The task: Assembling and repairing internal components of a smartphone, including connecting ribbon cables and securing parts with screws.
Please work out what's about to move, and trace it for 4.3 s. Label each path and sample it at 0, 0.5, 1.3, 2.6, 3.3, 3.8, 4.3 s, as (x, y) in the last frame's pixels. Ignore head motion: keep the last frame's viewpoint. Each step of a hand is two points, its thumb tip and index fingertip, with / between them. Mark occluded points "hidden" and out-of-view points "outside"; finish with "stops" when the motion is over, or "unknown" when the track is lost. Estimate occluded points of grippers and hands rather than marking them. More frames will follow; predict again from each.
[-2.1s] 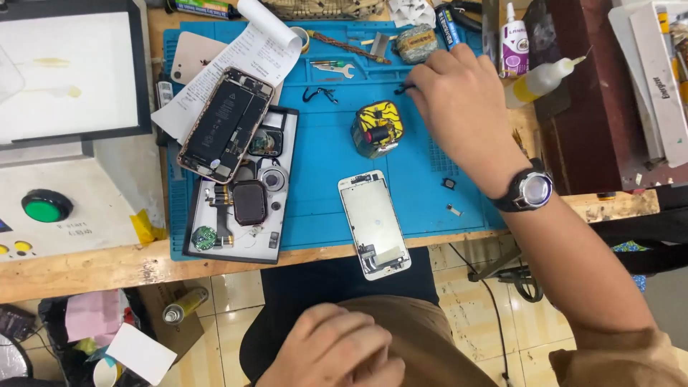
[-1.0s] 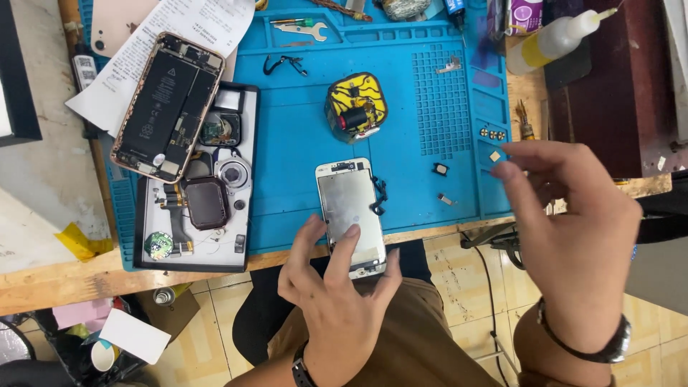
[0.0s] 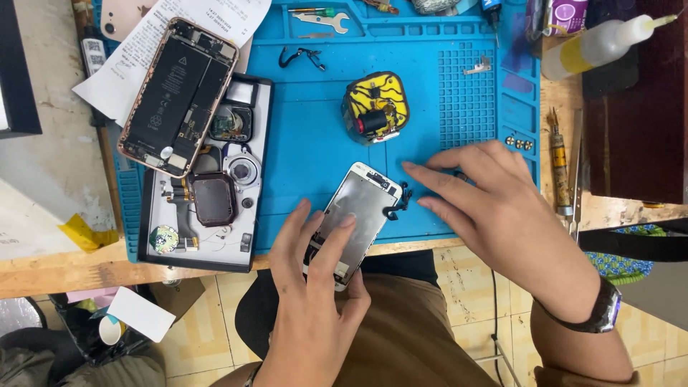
black ribbon cable: (399, 201) (395, 212) (375, 178) (364, 174) (361, 175) (364, 178) (367, 179)
left hand: (356, 277)/(349, 221) (338, 267)/(362, 211) (352, 251)/(359, 208) (349, 244)/(358, 200) (383, 234)/(362, 187) (383, 229)/(371, 185) (383, 222)/(374, 187)
right hand: (424, 205)/(406, 167) (410, 211)/(413, 196) (389, 182)/(390, 174) (374, 184)/(383, 175) (374, 188)/(382, 179) (380, 191)/(388, 182) (459, 223)/(456, 211)

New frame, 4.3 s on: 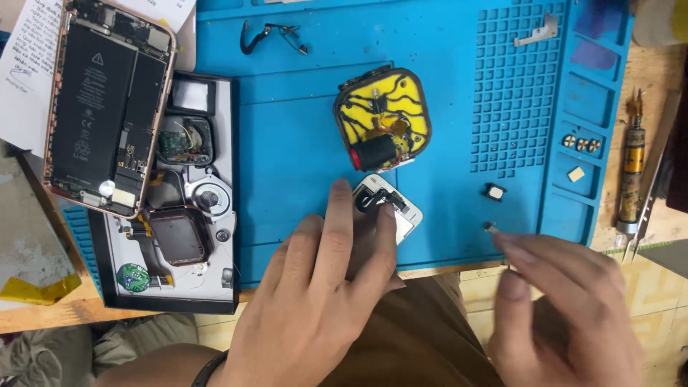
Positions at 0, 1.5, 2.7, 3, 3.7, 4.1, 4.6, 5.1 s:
white phone screen assembly: (368, 233) (349, 241) (362, 238) (356, 238) stops
small black earpiece speaker: (495, 191) (413, 221) (452, 224) (450, 185) stops
left hand: (403, 262)/(391, 214) (356, 262)/(376, 219) (381, 270)/(372, 220) (369, 265)/(370, 220) (356, 259)/(367, 220) (357, 262)/(368, 223) (360, 265)/(373, 218) (354, 264)/(369, 220)
right hand: (510, 272)/(505, 249) (406, 238)/(426, 217) (444, 232)/(463, 221) (406, 233)/(430, 220) (398, 220)/(412, 216) (398, 220)/(416, 215) (394, 223)/(406, 216) (394, 227)/(409, 215)

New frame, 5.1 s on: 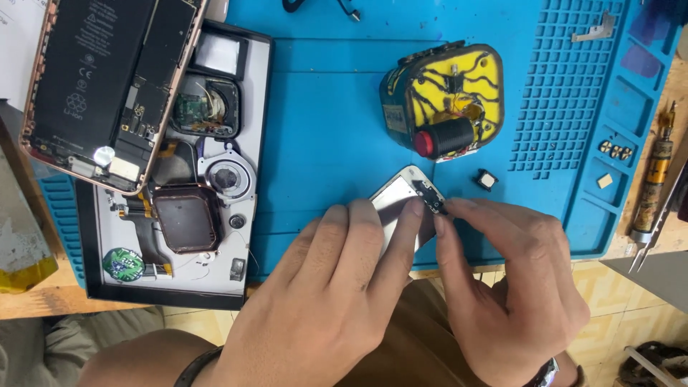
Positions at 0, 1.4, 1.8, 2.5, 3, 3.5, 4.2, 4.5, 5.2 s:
white phone screen assembly: (391, 226) (396, 214) (392, 217) (392, 227) (389, 224) (390, 225) (396, 230) (408, 233) (415, 237)
black ribbon cable: (426, 193) (438, 184) (441, 186) (429, 193) (421, 192) (421, 194) (419, 196) (429, 200) (442, 201)
small black earpiece speaker: (486, 180) (486, 180) (486, 180) (486, 180) (486, 180) (486, 180) (486, 180) (486, 180) (487, 209)
left hand: (395, 255)/(412, 207) (430, 222)/(421, 193) (412, 227)/(432, 198) (413, 260)/(413, 211) (411, 263)/(413, 209) (393, 248)/(419, 210) (399, 243)/(420, 212) (399, 259)/(427, 215) (420, 273)/(444, 220)
right hand: (438, 216)/(461, 204) (460, 214)/(468, 175) (452, 189)/(466, 179) (449, 216)/(461, 213) (437, 214)/(453, 206) (437, 215)/(452, 207) (437, 220)/(450, 209) (604, 238)/(614, 238) (511, 235)/(532, 224)

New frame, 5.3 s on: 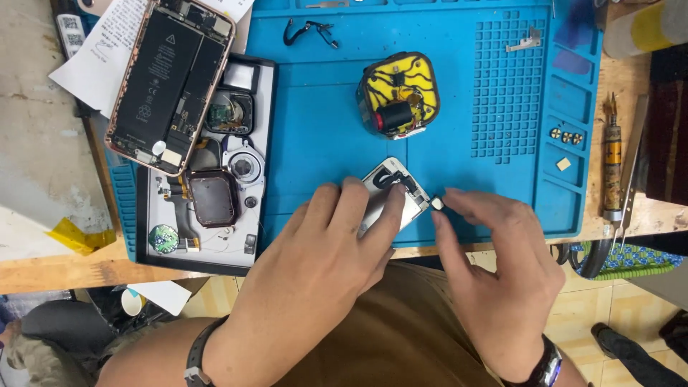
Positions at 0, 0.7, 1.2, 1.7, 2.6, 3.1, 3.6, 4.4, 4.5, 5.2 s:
small black earpiece speaker: (436, 203) (426, 191) (418, 188) (414, 192) (415, 194) stops
left hand: (382, 246)/(394, 193) (377, 228)/(389, 190) (371, 224)/(387, 186) (371, 227)/(386, 188) (370, 224)/(385, 190) (372, 224)/(384, 191) (373, 220)/(389, 191) (370, 219)/(392, 192) (372, 218)/(391, 193) (378, 222)/(390, 195)
right hand: (437, 211)/(451, 199) (425, 195)/(443, 181) (411, 193)/(422, 180) (404, 192)/(415, 175) (414, 195)/(418, 179) (408, 195)/(416, 180) (417, 193)/(422, 179) (421, 183)/(421, 175) (420, 180)/(422, 174) (414, 182)/(420, 175)

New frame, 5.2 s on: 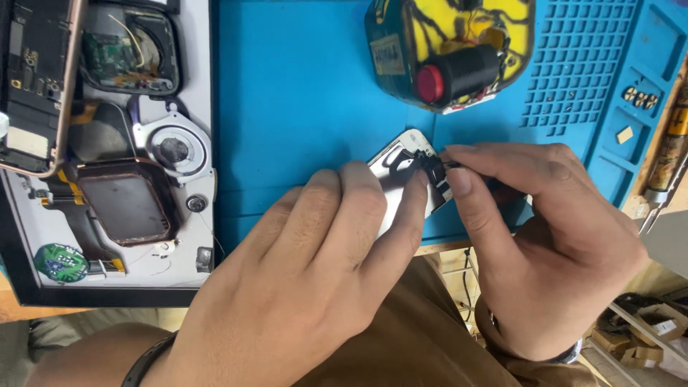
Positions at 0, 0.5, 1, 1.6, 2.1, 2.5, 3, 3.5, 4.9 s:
white phone screen assembly: (387, 198) (385, 197) (377, 198) (364, 195) (366, 194) (360, 195) (363, 192) (359, 189) (369, 190)
black ribbon cable: (414, 161) (411, 159) (408, 164) (396, 161) (397, 162) (394, 161) (399, 161) (393, 155) (398, 158)
small black earpiece speaker: (434, 169) (433, 167) (431, 169) (420, 171) (418, 165) stops
left hand: (395, 224)/(413, 183) (393, 224)/(409, 178) (391, 244)/(405, 178) (371, 234)/(393, 177) (375, 226)/(395, 170) (369, 234)/(391, 169) (373, 226)/(391, 172) (369, 233)/(383, 169) (373, 236)/(395, 167)
right hand: (451, 162)/(461, 151) (432, 176)/(462, 148) (432, 183)/(451, 160) (417, 187)/(429, 162) (412, 180)/(422, 154) (415, 182)/(434, 154) (410, 177)/(423, 155) (411, 178)/(426, 150) (421, 181)/(480, 104)

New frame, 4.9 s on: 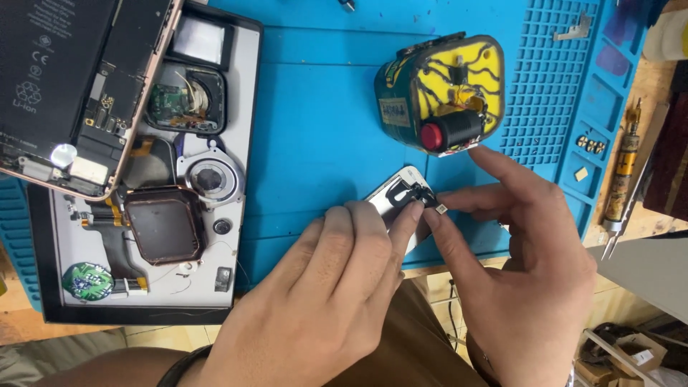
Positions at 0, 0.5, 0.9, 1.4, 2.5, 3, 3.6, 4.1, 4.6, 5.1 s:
white phone screen assembly: (385, 219) (387, 220) (389, 231) (394, 228) (382, 230) (382, 230) (382, 230) (400, 218) (405, 220) (408, 218)
black ribbon cable: (410, 192) (412, 193) (417, 195) (431, 190) (443, 185) stops
small black earpiece speaker: (428, 198) (430, 199) (457, 196) stops
small silver metal bracket: (505, 227) (505, 227) (505, 227) (505, 227) hidden (463, 333) (479, 348) (497, 207) (468, 205) (465, 204)
left hand: (395, 258)/(413, 200) (393, 256)/(417, 201) (424, 269)/(439, 205) (437, 272)/(456, 207) outside outside outside (430, 288)/(443, 256) (438, 259)/(453, 212) (428, 254)/(455, 196)
right hand: (431, 212)/(479, 153) (435, 211)/(472, 163) (544, 246)/(538, 235) (628, 272)/(621, 263) (548, 333)/(546, 345) outside/(516, 377) outside (541, 265)/(570, 235) (487, 229)/(498, 200) (473, 220)/(485, 197)

